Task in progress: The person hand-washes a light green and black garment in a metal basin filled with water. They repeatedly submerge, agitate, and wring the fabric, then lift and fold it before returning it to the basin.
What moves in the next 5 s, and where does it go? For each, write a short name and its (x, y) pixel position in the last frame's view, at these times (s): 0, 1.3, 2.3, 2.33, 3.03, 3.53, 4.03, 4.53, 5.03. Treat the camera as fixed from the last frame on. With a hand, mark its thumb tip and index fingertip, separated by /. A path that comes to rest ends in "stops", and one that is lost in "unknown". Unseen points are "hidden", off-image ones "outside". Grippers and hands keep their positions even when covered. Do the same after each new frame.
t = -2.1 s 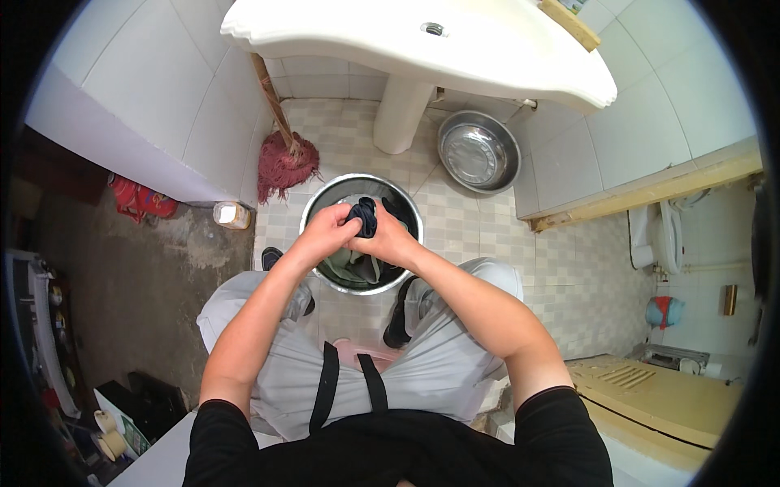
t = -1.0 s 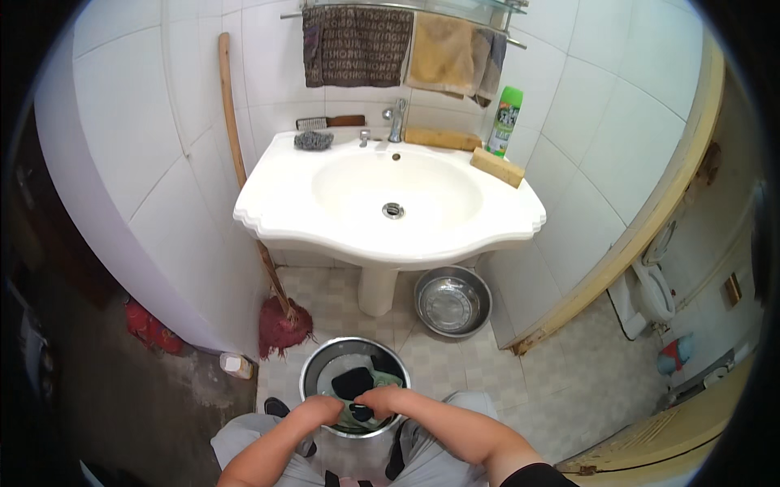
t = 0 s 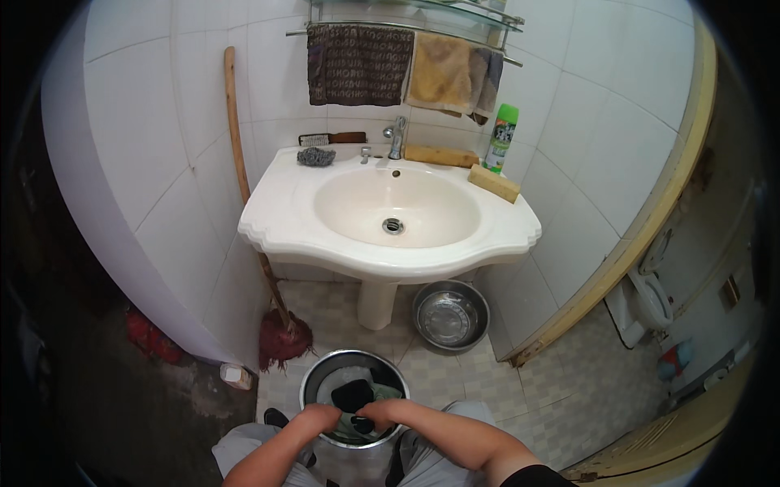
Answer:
light green and black garment: (360, 409) (360, 411) (355, 403) (353, 400) (367, 364) (361, 429) (358, 388) (343, 397) (351, 394)
left hand: (334, 427)/(333, 420) (333, 426)/(334, 423) (335, 430)/(331, 425) (336, 428)/(332, 423) (319, 382)/(358, 398) (317, 371)/(344, 366) (319, 372)/(341, 363) (325, 381)/(343, 375) (340, 385)/(360, 380)
right hand: (379, 430)/(359, 421) (379, 432)/(360, 421) (370, 380)/(363, 361) (371, 373)/(368, 354) (370, 365)/(378, 334) (429, 462)/(393, 440) (440, 328)/(424, 333) (384, 379)/(356, 399) (389, 384)/(354, 397)

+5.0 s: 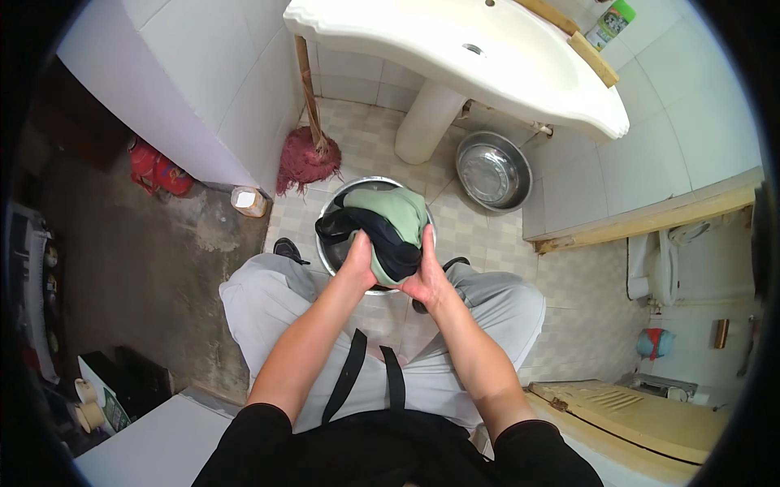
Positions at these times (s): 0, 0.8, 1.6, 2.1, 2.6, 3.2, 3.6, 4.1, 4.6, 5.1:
light green and black garment: (383, 229) (410, 228) (383, 230) (390, 244) (383, 224) (372, 235) (382, 225) (399, 232) (392, 237) (383, 242)
left hand: (372, 216)/(396, 214) (379, 236)/(391, 248) (344, 214)/(374, 214) (345, 222)/(377, 222) (352, 202)/(375, 199) (347, 202)/(371, 203) (343, 191)/(377, 191) (358, 205)/(391, 217) (355, 213)/(389, 226) (346, 203)/(378, 207)
right hand: (431, 225)/(385, 233) (436, 219)/(423, 221) (408, 243)/(390, 227) (410, 251)/(386, 253) (401, 277)/(433, 204) (392, 248)/(371, 258) (403, 247)/(385, 228) (414, 257)/(397, 223) (406, 262)/(392, 229) (402, 262)/(384, 259)

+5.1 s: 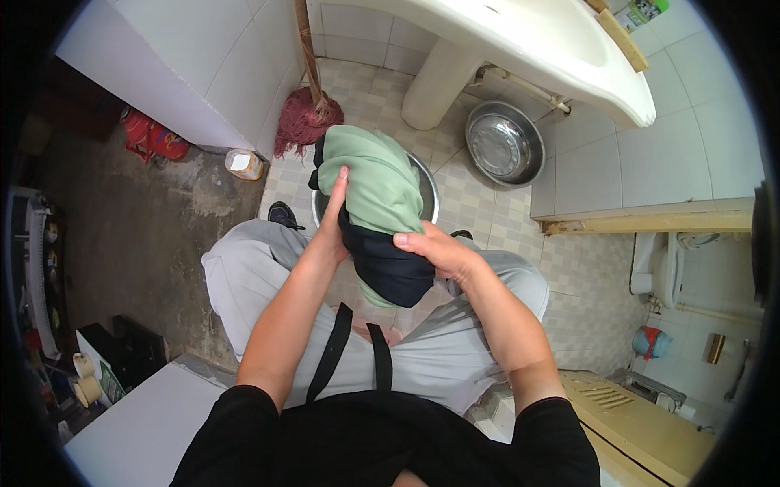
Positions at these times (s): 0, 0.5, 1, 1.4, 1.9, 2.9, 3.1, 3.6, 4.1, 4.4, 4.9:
light green and black garment: (378, 213) (375, 216) (370, 204) (371, 192) (364, 195) (380, 208) (386, 207) (396, 195) (405, 187) stops
left hand: (340, 169)/(376, 174) (342, 167)/(375, 169) (344, 166)/(368, 166) (355, 167)/(369, 170) (349, 167)/(362, 173) (363, 170)/(376, 173) (366, 171)/(374, 171) (367, 168)/(375, 165) (363, 164)/(373, 182) (356, 159)/(370, 180) (356, 144)/(366, 165)
right hand: (395, 238)/(378, 231) (391, 237)/(371, 239) (388, 228)/(392, 215) (367, 259)/(421, 201) (387, 245)/(370, 229) (428, 177)/(378, 201) (421, 174)/(387, 193) (423, 182)/(410, 169) (441, 179)/(434, 159) (446, 179)/(442, 159) (428, 189)/(430, 163)

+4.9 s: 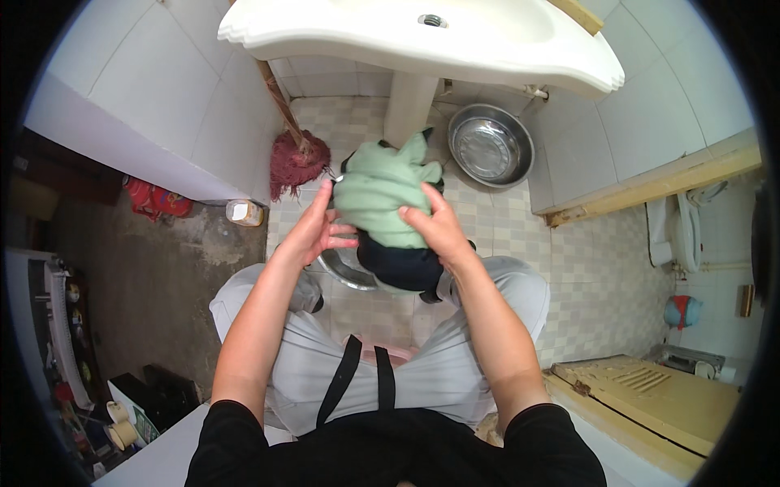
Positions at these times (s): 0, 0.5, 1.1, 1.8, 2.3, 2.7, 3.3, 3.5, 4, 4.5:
light green and black garment: (388, 212) (361, 233) (375, 247) (381, 252) (384, 267) (379, 264) (378, 269) (375, 269) (376, 268) (367, 281)
left hand: (329, 181)/(348, 197) (324, 198)/(347, 200) (347, 210)/(360, 211) (366, 222)/(372, 215) (366, 230)/(377, 232) (362, 231)/(368, 224) (364, 244)/(368, 232) (361, 244)/(366, 232) (354, 234)/(362, 225) (349, 240)/(355, 232)
right hand: (403, 211)/(403, 184) (365, 228)/(361, 199) (416, 195)/(377, 205) (395, 192)/(383, 194) (390, 190)/(373, 209) (382, 195)/(374, 186) (379, 195)/(361, 208) (374, 201)/(364, 205) (377, 202)/(371, 177) (353, 211)/(357, 213)

